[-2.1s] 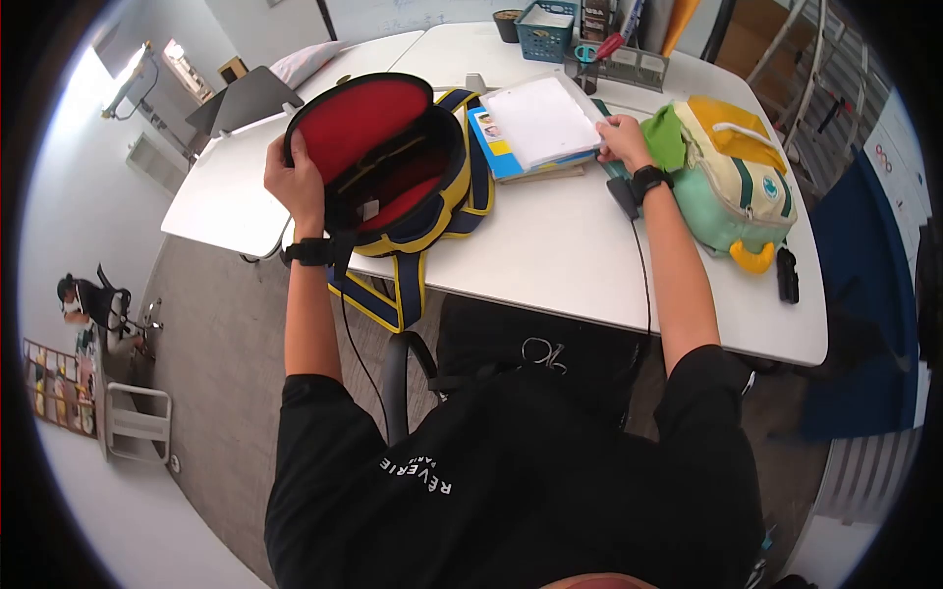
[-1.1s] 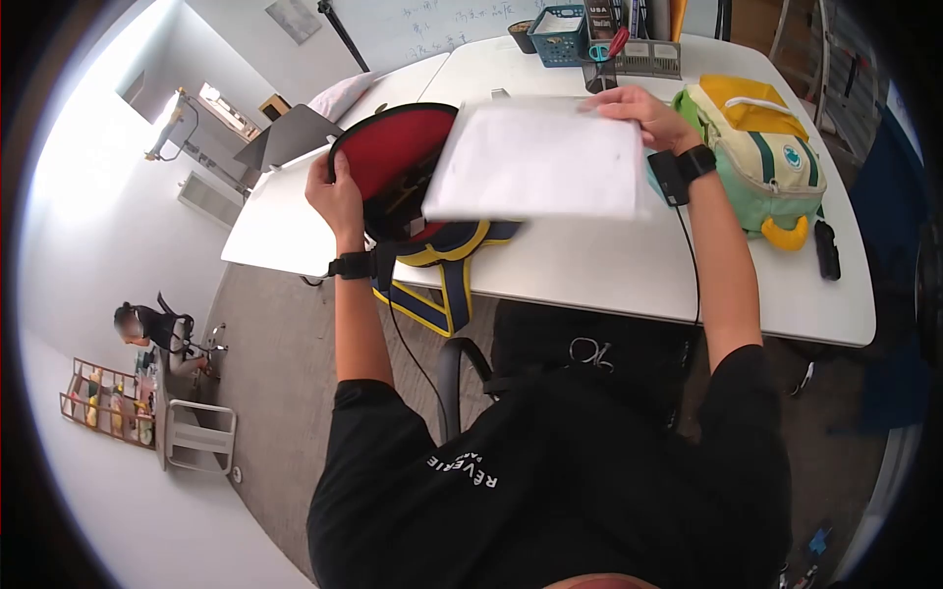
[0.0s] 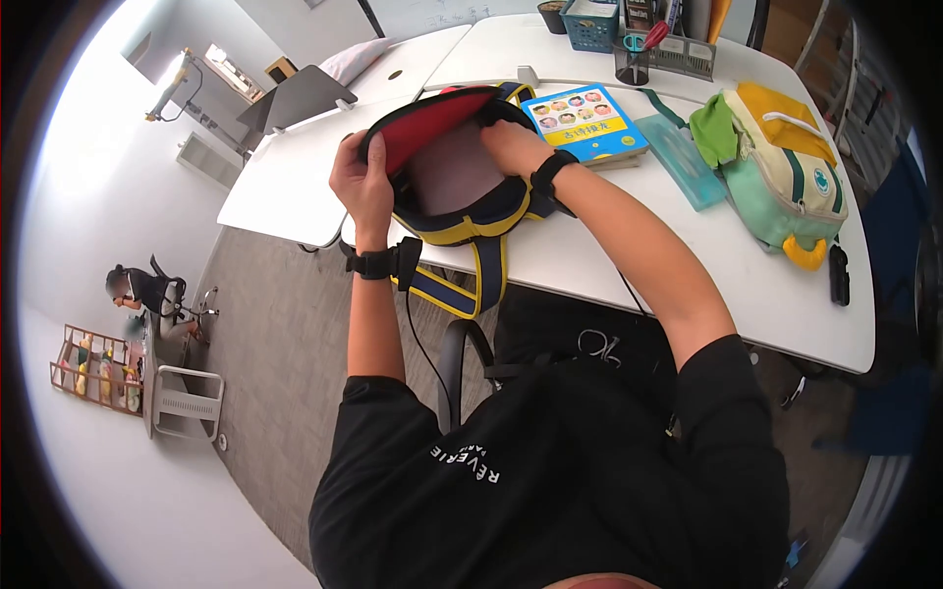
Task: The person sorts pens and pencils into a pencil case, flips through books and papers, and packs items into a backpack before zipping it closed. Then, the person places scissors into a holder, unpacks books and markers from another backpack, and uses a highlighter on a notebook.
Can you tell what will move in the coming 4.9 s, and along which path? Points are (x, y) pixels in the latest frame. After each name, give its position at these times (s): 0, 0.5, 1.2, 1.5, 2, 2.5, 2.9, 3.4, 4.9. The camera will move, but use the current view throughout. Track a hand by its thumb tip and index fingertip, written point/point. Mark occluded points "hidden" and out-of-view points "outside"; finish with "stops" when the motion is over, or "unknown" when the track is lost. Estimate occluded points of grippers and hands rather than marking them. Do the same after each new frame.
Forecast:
red and navy backpack with yellow trim: (454, 169) (445, 170) (447, 168) (453, 165) (476, 168) (467, 155) (464, 157) (468, 163) (436, 190)
clear folder with white papers: (454, 174) (452, 172) (461, 173) (465, 174) (473, 175) (473, 175) (473, 175) (473, 175) hidden
blue book with yellow label: (584, 124) (584, 124) (584, 124) (584, 124) (584, 124) (594, 127) (610, 122) (614, 85) (442, 181)
left hand: (377, 135)/(374, 131) (381, 137)/(377, 132) (470, 231)/(468, 217) (470, 231)/(469, 217) (407, 159)/(400, 150) (378, 125)/(378, 122) (379, 123)/(378, 121) (380, 126)/(378, 122) (377, 143)/(373, 136)
right hand: (497, 153)/(492, 146) (498, 154)/(490, 149) (522, 234)/(501, 214) (542, 219)/(525, 202) (612, 139)/(636, 125) (624, 130)/(640, 130) (646, 108)/(643, 117) (665, 68)/(652, 65) (497, 152)/(490, 142)

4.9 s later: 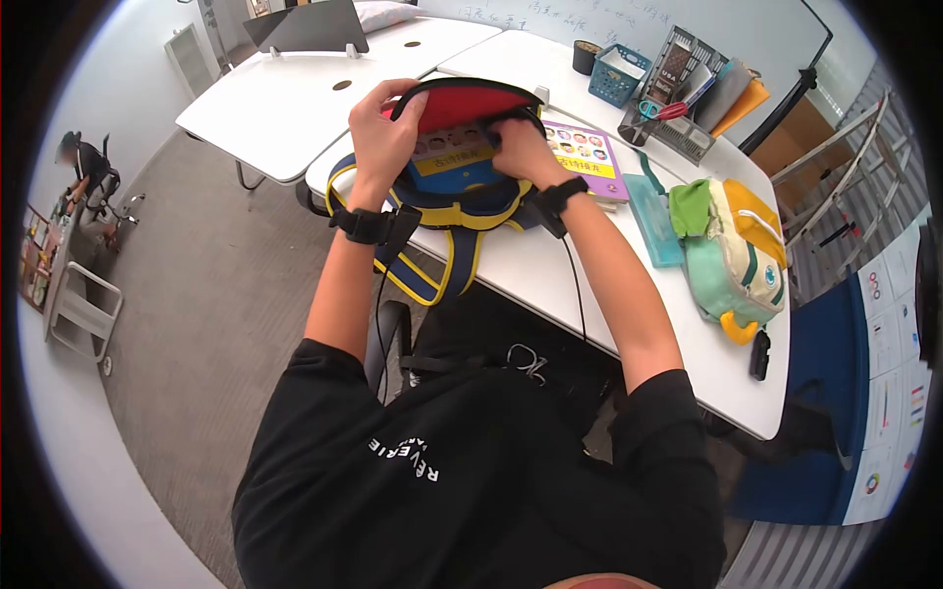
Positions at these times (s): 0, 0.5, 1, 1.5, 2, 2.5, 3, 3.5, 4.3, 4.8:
red and navy backpack with yellow trim: (454, 162) (468, 162) (477, 162) (473, 157) (453, 151) (465, 156) (468, 157) (487, 161) (486, 158) (473, 163)
purple book with yellow label: (582, 159) (582, 159) (588, 159) (613, 160) (555, 189) (465, 152) (510, 151) stops
left hand: (422, 93)/(419, 85) (424, 99)/(417, 94) (424, 98)/(418, 93) (422, 92)/(417, 89) (426, 93)/(421, 88) (421, 96)/(419, 90) (421, 102)/(418, 94) (435, 107)/(432, 99) (428, 101)/(425, 94) (425, 85)/(419, 79)
right hand: (503, 152)/(499, 141) (604, 184)/(633, 186) (613, 173)/(626, 185) (674, 152)/(667, 160) (626, 151)/(618, 160) (515, 150)/(507, 150) (538, 140)/(540, 148) (600, 185)/(621, 194) (630, 181)/(628, 179) (668, 167)/(657, 161)

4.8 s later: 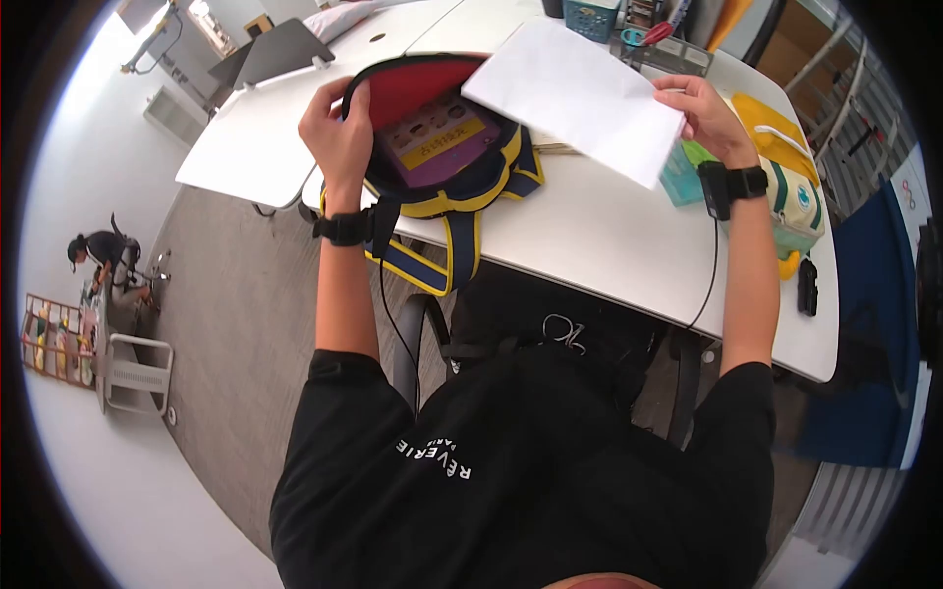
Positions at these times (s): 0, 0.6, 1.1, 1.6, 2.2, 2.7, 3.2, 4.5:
red and navy backpack with yellow trim: (439, 144) (417, 121) (411, 112) (435, 106) (451, 110) (448, 114) (450, 114) (440, 123)
thin white paper booklet: (575, 100) (464, 137) (441, 144) stops
white book with printed text: (554, 146) (554, 146) (554, 146) (554, 146) (554, 146) (575, 92) (568, 89) (593, 87)
right hand: (658, 93)/(645, 89) (525, 115)/(521, 121) (495, 81)/(503, 93) (583, 120)/(619, 127) (584, 127)/(618, 127) (599, 120)/(618, 128) (563, 134)/(598, 116) (651, 84)/(638, 88)

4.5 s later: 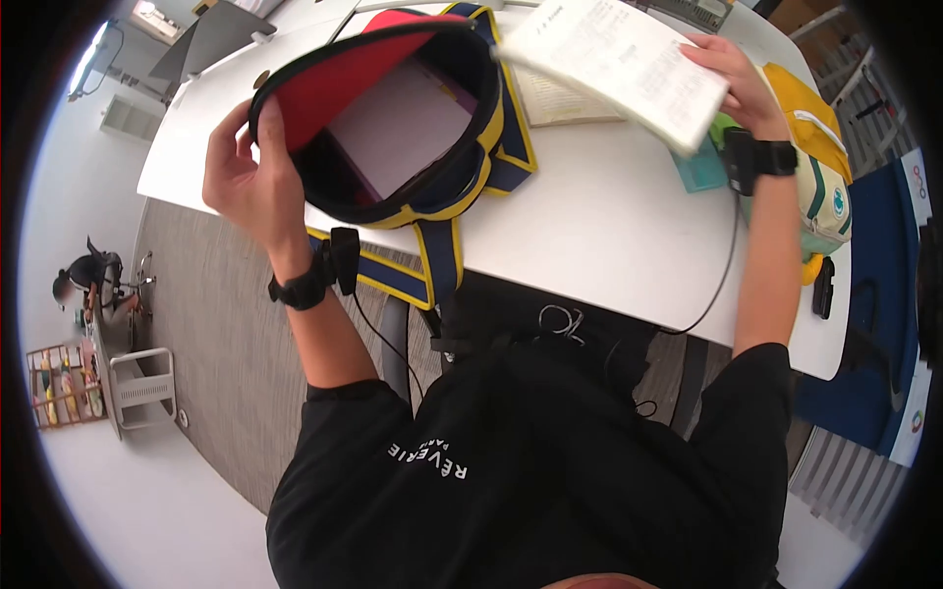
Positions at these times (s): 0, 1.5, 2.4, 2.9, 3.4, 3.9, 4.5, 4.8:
red and navy backpack with yellow trim: (386, 124) (389, 134) (396, 125) (386, 136) (403, 130) (408, 122) (413, 132) (406, 135)
white book with printed text: (616, 65) (408, 152) (408, 152) (408, 152) hidden hidden hidden hidden
cream handwritten notebook: (563, 100) (563, 100) (615, 74) (571, 156) (410, 129) (401, 145) stops
left hand: (268, 102)/(257, 98) (272, 110)/(264, 105) (276, 113)/(267, 107) (279, 104)/(269, 98) (279, 114)/(267, 110) (285, 126)/(276, 116) stops
right hand: (681, 49)/(659, 49) (588, 51)/(596, 48) (645, 63)/(637, 69) (610, 52)/(595, 72) (465, 74)/(462, 53) (618, 34)/(610, 11) (682, 146)/(705, 120) (664, 155)/(697, 136)

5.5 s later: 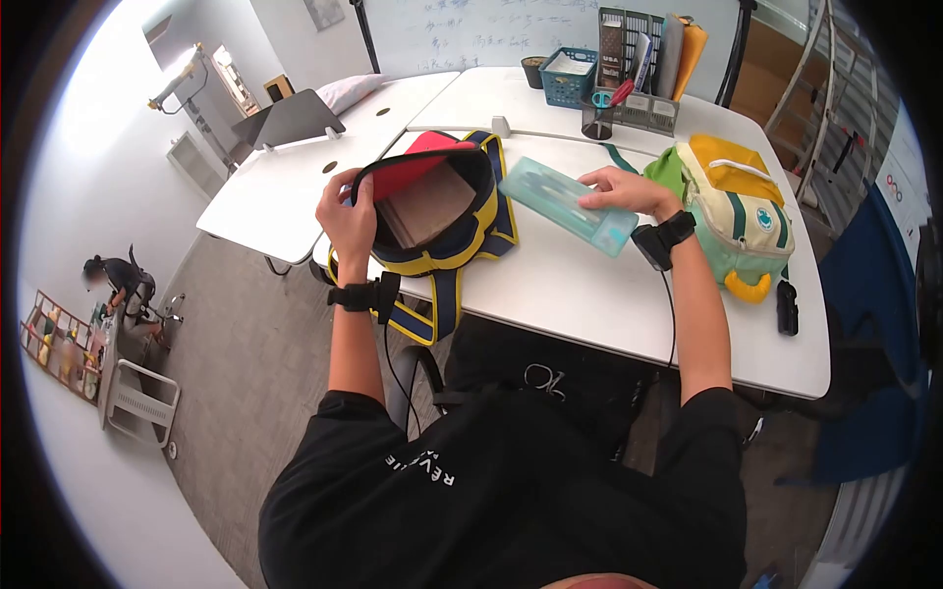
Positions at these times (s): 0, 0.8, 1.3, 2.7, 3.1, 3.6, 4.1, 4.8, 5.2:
red and navy backpack with yellow trim: (435, 203) (418, 202) (419, 204) (427, 206) (428, 203) (428, 200) (417, 208) (409, 206) (409, 206)
left hand: (366, 175)/(362, 170) (388, 227)/(384, 219) (359, 221)/(355, 219) (416, 269)/(410, 281) (389, 275)/(380, 253) (393, 260)/(393, 241) (358, 246)/(359, 239) (442, 236)/(443, 228) (465, 253)/(475, 235)
right hand: (580, 205)/(575, 194) (448, 201)/(443, 191) (460, 232)/(452, 172) (434, 253)/(407, 220) (400, 262)/(398, 250) (420, 250)/(428, 245) (495, 217)/(505, 215) (478, 173)/(491, 167) (440, 144)/(451, 139)

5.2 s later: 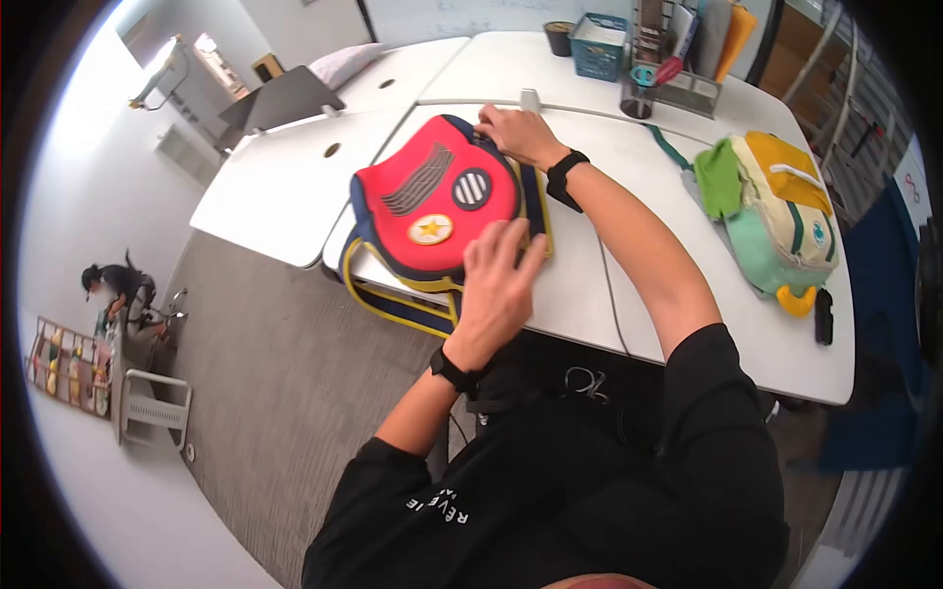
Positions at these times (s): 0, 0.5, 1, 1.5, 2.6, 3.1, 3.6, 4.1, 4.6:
red and navy backpack with yellow trim: (439, 200) (405, 183) (393, 186) stops
black mesh pen holder: (638, 97) (633, 95) (618, 105) (606, 136) stops
small teal scissors: (642, 80) (642, 80) (615, 84) (593, 136) (611, 65) (660, 117) (641, 145) stops
large red-handled scissors: (663, 74) (663, 74) (633, 72) (607, 115) (607, 115) (607, 116) (629, 63) (636, 72) (643, 72)
left hand: (527, 273)/(540, 252) (471, 222)/(484, 202) (538, 166)/(541, 147) (596, 133)/(583, 123) (607, 73)/(599, 68) (593, 94)/(591, 84) (613, 76)/(610, 68) (614, 106)/(625, 101) (603, 70)/(610, 64)
right hand: (477, 129)/(488, 122) (627, 95)/(632, 80) (626, 98)/(629, 94) (629, 142)/(625, 134) (622, 75)/(615, 75) (654, 99)/(661, 107) (663, 60)/(650, 68) (638, 75)/(625, 64) (641, 78)/(623, 66)

